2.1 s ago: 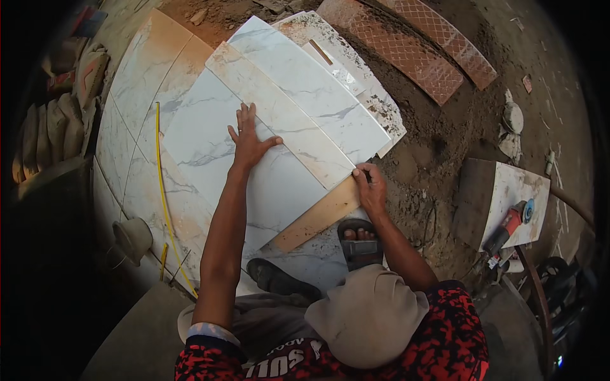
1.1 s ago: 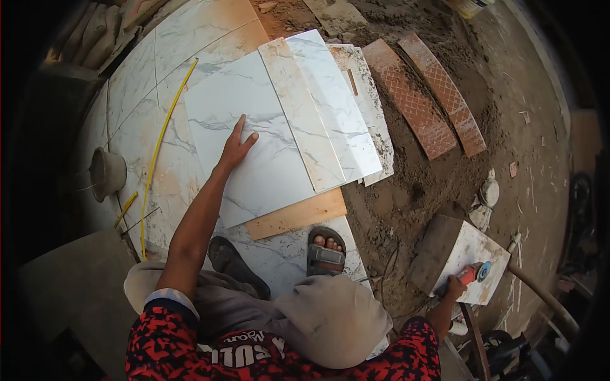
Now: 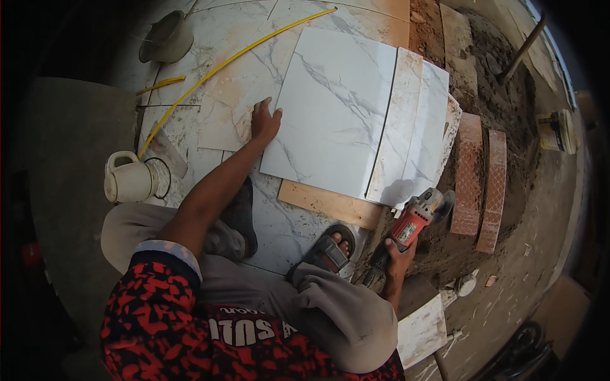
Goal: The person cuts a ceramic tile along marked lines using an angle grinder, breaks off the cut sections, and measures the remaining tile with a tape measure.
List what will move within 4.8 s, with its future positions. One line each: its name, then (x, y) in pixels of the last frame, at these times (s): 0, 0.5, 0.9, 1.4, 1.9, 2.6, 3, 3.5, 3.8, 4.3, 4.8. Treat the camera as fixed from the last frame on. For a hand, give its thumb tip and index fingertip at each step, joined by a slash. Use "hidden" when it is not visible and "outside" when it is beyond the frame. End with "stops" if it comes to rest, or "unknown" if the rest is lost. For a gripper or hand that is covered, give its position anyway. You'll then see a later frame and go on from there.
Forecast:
red angle grinder: (410, 226) (406, 220) (351, 132) (340, 114) stops
left hand: (280, 110)/(268, 98) (280, 116)/(270, 110) (279, 118)/(269, 110) (281, 119)/(273, 112) (276, 107)/(268, 100) (279, 111)/(271, 101) (277, 111)/(270, 102) (278, 115)/(270, 105) (283, 114)/(275, 105) (277, 110)/(270, 102) (273, 104)/(267, 96)
right hand: (375, 283)/(388, 271) (384, 226)/(399, 216) (337, 158)/(364, 140) (327, 143)/(358, 122) (329, 143)/(357, 123) (418, 46)/(421, 62) (414, 44)/(418, 57) (416, 52)/(423, 62) (418, 53)/(420, 61) (455, 122)/(435, 117) (451, 167)/(425, 154)

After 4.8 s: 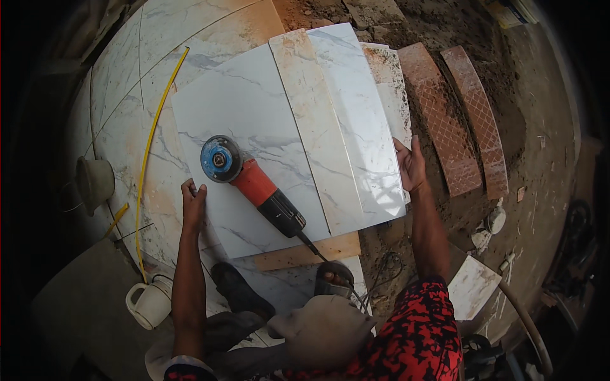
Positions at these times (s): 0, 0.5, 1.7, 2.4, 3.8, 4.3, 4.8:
red angle grinder: (254, 184) (254, 184) (254, 184) (260, 171) (308, 242) (325, 234) (344, 239)
large white marble-patterned tile: (289, 145) (279, 140) (282, 133) (294, 126) (286, 128) stops
left hand: (203, 186)/(194, 180) (190, 170)/(191, 169) (192, 157)/(196, 152) (200, 183)/(193, 177) (268, 237)/(307, 201) (289, 217)/(330, 204) (319, 215)/(354, 212)
right hand: (416, 135)/(378, 136) (378, 135)/(374, 144) (383, 126)/(384, 130) (279, 209)/(290, 169) (301, 290)/(307, 243) (311, 277)/(320, 234) (326, 278)/(334, 247)

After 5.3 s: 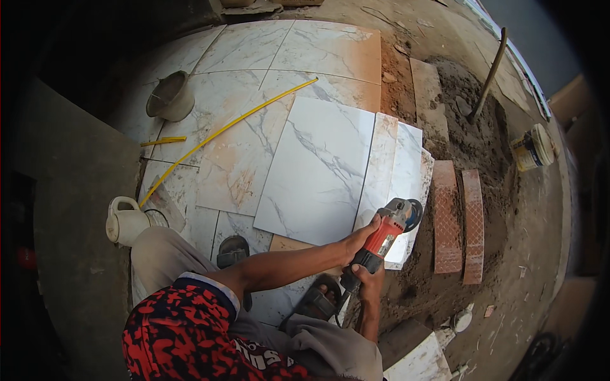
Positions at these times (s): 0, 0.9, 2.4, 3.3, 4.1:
red angle grinder: (382, 239) (399, 185) (371, 124) stops
left hand: (377, 213)/(392, 233) (360, 202)/(370, 169) unknown
right hand: (357, 265)/(363, 255) (389, 209)/(400, 199) (374, 144)/(379, 145) stops

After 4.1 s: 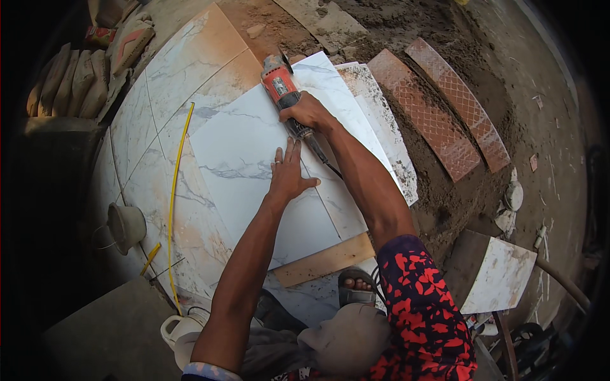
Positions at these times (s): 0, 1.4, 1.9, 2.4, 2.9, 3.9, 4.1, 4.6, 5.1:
red angle grinder: (281, 87) (285, 94) (288, 97) (289, 100) (291, 105) (294, 109) (293, 110) (296, 113) (297, 117)
right hand: (284, 117)/(293, 112) (290, 126)/(300, 122) (293, 129)/(301, 124) (292, 136)/(306, 125) (297, 137)/(306, 132) (298, 145)/(313, 131) (298, 146)/(312, 132) (303, 149)/(310, 139) (302, 155)/(313, 142)

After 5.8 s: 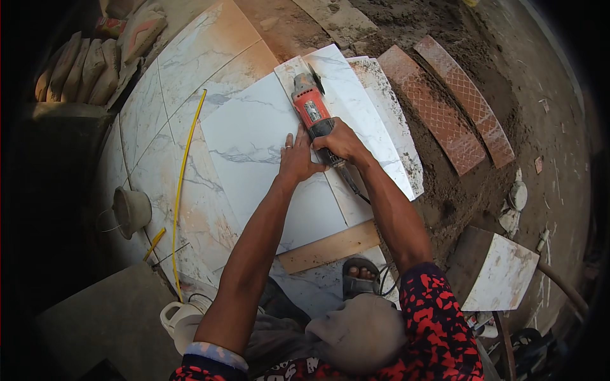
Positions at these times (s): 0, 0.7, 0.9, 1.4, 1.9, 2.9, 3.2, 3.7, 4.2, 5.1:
red angle grinder: (312, 110) (315, 115) (316, 117) (319, 122) (321, 128) (328, 139) (328, 142) (332, 148) (334, 154) (341, 167)
right hand: (317, 146)/(325, 137) (322, 150)/(328, 142) (323, 154)/(326, 144) (325, 160)/(330, 143) (326, 167)/(334, 150) (332, 178)/(341, 159) (334, 181)/(340, 161) (337, 188)/(348, 166) (339, 195)/(348, 170) (346, 208)/(356, 183)

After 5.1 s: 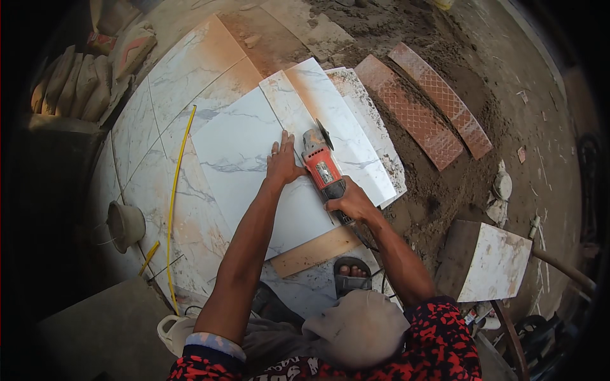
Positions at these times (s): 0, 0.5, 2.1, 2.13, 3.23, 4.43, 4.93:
red angle grinder: (323, 170) (326, 175) (336, 194) (335, 194) (343, 208) (349, 221) (352, 225)
right hand: (330, 208)/(339, 185) (332, 213)/(341, 189) (342, 231)/(350, 203) (341, 232)/(350, 204) (348, 245)/(355, 217) (352, 257)/(360, 228) (354, 261)/(362, 232)

